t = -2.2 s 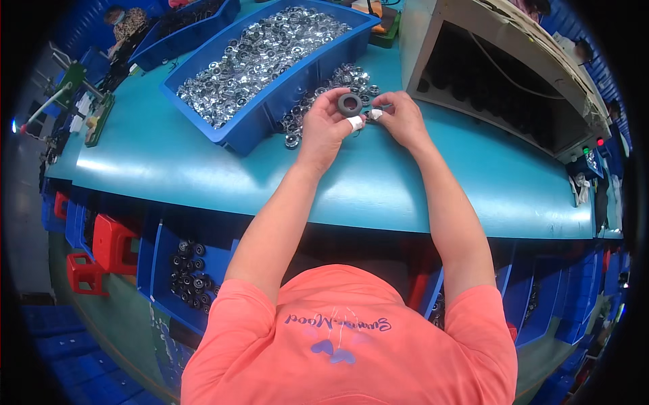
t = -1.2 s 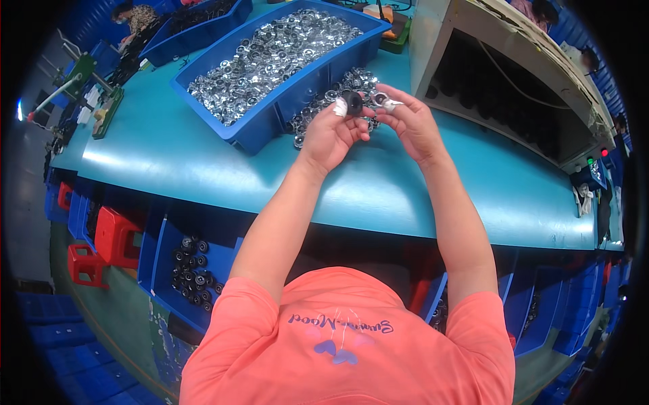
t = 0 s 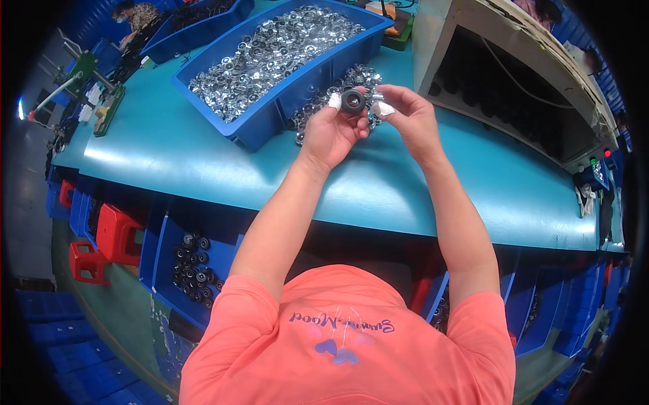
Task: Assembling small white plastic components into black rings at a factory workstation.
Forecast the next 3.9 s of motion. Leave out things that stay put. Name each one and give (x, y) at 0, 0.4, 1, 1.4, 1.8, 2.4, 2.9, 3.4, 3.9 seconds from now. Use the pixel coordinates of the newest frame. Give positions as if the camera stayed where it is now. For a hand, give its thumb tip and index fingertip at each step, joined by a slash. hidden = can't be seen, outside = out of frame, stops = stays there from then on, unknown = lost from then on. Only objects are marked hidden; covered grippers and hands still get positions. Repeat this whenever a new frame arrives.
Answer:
shiny metal wheel hub: (377, 104) (367, 109) (369, 108) (375, 105) (364, 111) stops
left hand: (335, 96)/(364, 92) (347, 101)/(368, 98) (354, 102)/(370, 96) (346, 99)/(364, 96) (350, 100)/(367, 96) (362, 110)/(364, 99) stops
right hand: (377, 108)/(378, 89) (369, 116)/(369, 95) (373, 118)/(372, 97) (376, 114)/(380, 94) (370, 121)/(370, 104) (370, 122)/(363, 108) (371, 119)/(366, 97) stops

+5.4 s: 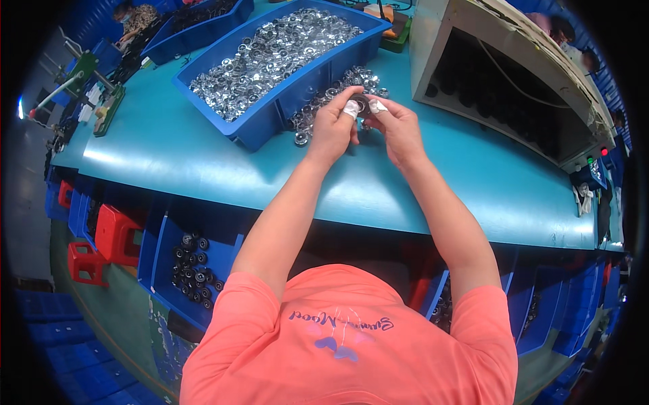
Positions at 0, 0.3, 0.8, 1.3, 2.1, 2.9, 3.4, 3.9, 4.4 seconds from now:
black rubber ring: (359, 105) (361, 107) (363, 113) (367, 112) (364, 110) (363, 106) (363, 107) (363, 108) (184, 267)
left hand: (356, 109)/(362, 93) (367, 120)/(367, 93) (365, 123)/(368, 98) (362, 123)/(367, 98) (365, 124)/(366, 98) (369, 121)/(365, 93) (371, 123)/(365, 96) (373, 122)/(360, 98) (181, 270)/(164, 249)
right hand: (372, 105)/(364, 98) (368, 113)/(366, 101) (367, 112)/(362, 99) (372, 114)/(365, 102) (373, 114)/(364, 101) (379, 109)/(368, 98) (381, 107)/(368, 98) (388, 103)/(377, 93) (430, 97)/(437, 84)

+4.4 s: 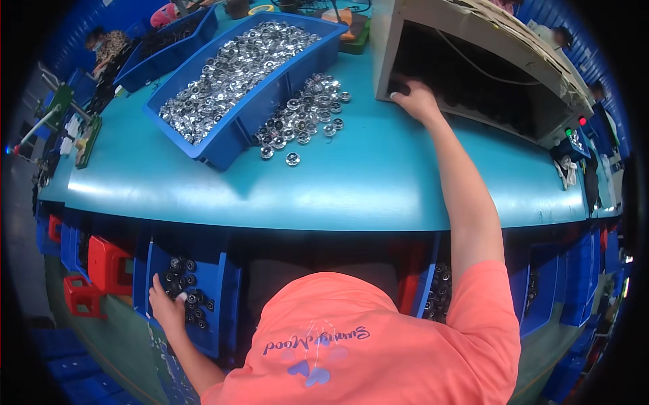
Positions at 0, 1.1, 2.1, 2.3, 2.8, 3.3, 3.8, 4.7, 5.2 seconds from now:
black rubber ring: (400, 88) (297, 127) (297, 129) (296, 131) (294, 130) (299, 130) (305, 133) (305, 132) (313, 135)
shiny metal wheel hub: hidden (339, 123) (346, 110) (343, 111) (336, 117) (329, 123) (323, 127) (320, 128) (322, 132)
left hand: (171, 293)/(153, 274) (277, 120)/(300, 112) (278, 121)/(296, 120) (277, 121)/(298, 124) (274, 121)/(295, 124) (283, 126)/(298, 122) (291, 128)/(306, 122) (291, 128)/(304, 119) (301, 130)/(312, 121)
right hand: (395, 94)/(401, 79) (337, 131)/(335, 115) (342, 121)/(341, 103) (341, 122)/(340, 104) (336, 128)/(332, 110) (332, 138)/(325, 117) (328, 140)/(321, 116) (325, 130)/(319, 119) (323, 126)/(315, 125)

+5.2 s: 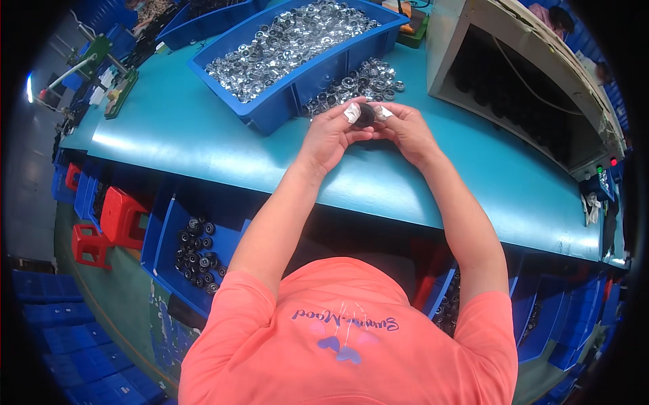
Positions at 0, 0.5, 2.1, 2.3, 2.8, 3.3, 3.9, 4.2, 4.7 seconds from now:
black rubber ring: (364, 115) (365, 117) (361, 118) (363, 116) (363, 120) (353, 119) (352, 121) (352, 124) (368, 108)
shiny metal wheel hub: (373, 114) (371, 115) (362, 118) (362, 119) (363, 121) (364, 123) (362, 125) (357, 129) (371, 111)
left hand: (355, 108)/(365, 102) (359, 110)/(365, 103) (354, 106)/(362, 104) (356, 108)/(363, 108) (355, 109)/(355, 111) (341, 105)/(357, 114) (346, 106)/(361, 116) (344, 107)/(359, 119) (376, 127)/(367, 102)
right hand: (376, 109)/(366, 107) (375, 112)/(366, 113) (376, 118)/(365, 109) (371, 124)/(364, 113) (368, 128)/(360, 116) (367, 129)/(364, 119) (367, 128)/(362, 108) (360, 134)/(355, 109) (372, 113)/(368, 96)

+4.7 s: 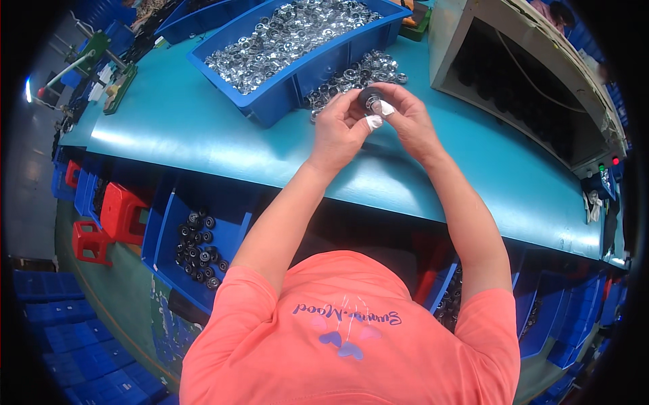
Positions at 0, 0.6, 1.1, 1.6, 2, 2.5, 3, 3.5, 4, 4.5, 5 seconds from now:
shiny metal wheel hub: (373, 103) (371, 105) (373, 107) hidden hidden hidden (363, 112) (364, 112) (366, 112) stops
left hand: (378, 119)/(369, 94) (366, 119)/(365, 98) (368, 125)/(368, 96) (376, 128)/(373, 97) (377, 128)/(374, 94) (379, 121)/(369, 92) (371, 126)/(360, 101) (364, 110)/(368, 98) (363, 112)/(373, 98) (357, 108)/(367, 97) (372, 126)/(372, 95)
right hand: (375, 105)/(370, 88) (372, 106)/(368, 94) (371, 106)/(373, 96) (376, 104)/(378, 96) (374, 105)/(377, 96) (378, 103)/(366, 99) (371, 111)/(366, 103) (370, 109)/(366, 101) (377, 106)/(366, 100) (375, 109)/(365, 108) (372, 117)/(369, 106)

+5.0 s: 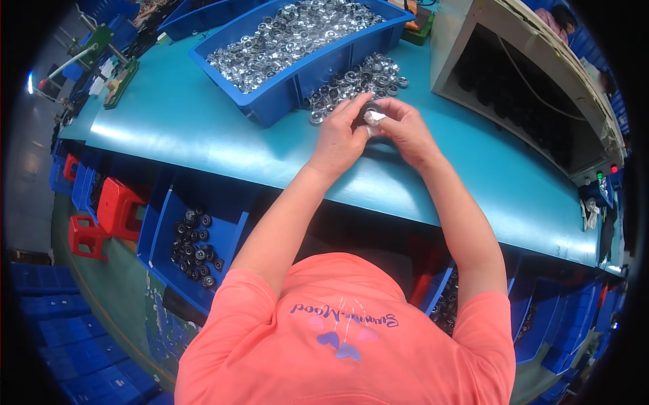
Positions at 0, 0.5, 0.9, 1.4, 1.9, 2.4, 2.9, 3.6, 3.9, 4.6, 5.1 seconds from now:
black rubber ring: (370, 113) (367, 111) (367, 112) (370, 113) (320, 153) (181, 246) hidden hidden hidden hidden hidden
shiny metal wheel hub: (369, 115) (368, 111) (368, 112) (370, 113) (322, 150) hidden hidden hidden hidden hidden hidden
black rubber ring: hidden hidden hidden hidden hidden hidden (474, 100) (349, 127) (348, 129) (340, 124) (341, 123)
shiny metal wheel hub: hidden hidden hidden hidden hidden hidden hidden (392, 102) (394, 104) (385, 107) (373, 116)
left hand: (370, 129)/(371, 98) (375, 126)/(372, 98) (377, 128)/(375, 101) (378, 130)/(374, 101) (339, 161)/(319, 140) (189, 245)/(172, 233) (339, 171)/(347, 150) (331, 113)/(357, 111) (331, 114)/(356, 112) (320, 112)/(344, 121) (321, 114)/(343, 119)
right hand: (371, 119)/(368, 109) (380, 105)/(371, 108) (380, 110)/(370, 107) (382, 104)/(371, 105) (395, 94)/(387, 96) (469, 89)/(471, 87) (461, 101)/(468, 95) (399, 101)/(399, 84) (395, 110)/(394, 96) (386, 109)/(381, 100) (374, 123)/(364, 104)

